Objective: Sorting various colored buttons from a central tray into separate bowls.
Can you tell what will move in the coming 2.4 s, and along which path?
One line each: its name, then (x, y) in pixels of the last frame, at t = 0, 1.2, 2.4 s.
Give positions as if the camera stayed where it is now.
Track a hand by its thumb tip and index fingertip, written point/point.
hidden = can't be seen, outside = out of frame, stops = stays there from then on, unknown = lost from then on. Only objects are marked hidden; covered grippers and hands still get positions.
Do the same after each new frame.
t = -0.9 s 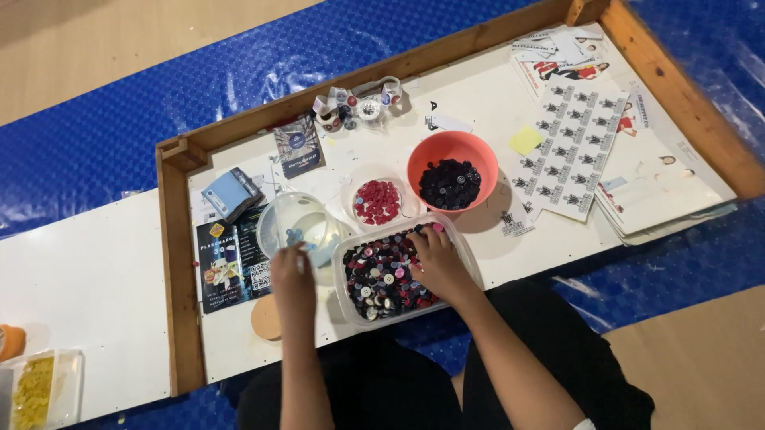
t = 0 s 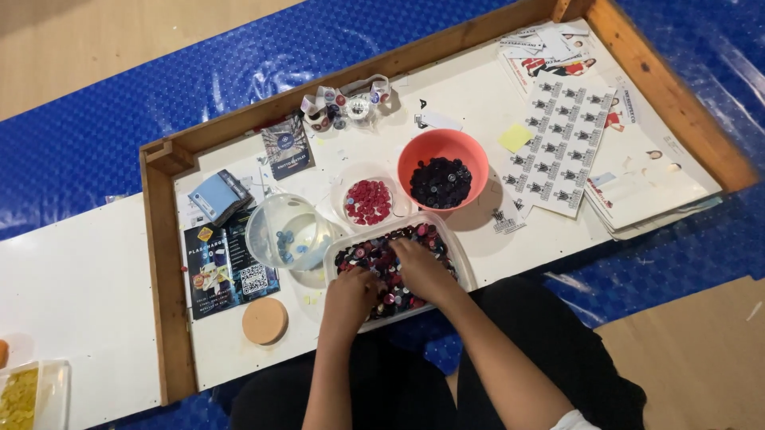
left hand: (374, 287)/(376, 286) (374, 260)/(374, 255) (366, 268)/(370, 261)
right hand: (408, 269)/(391, 243) (404, 269)/(396, 266) (408, 254)/(397, 256)

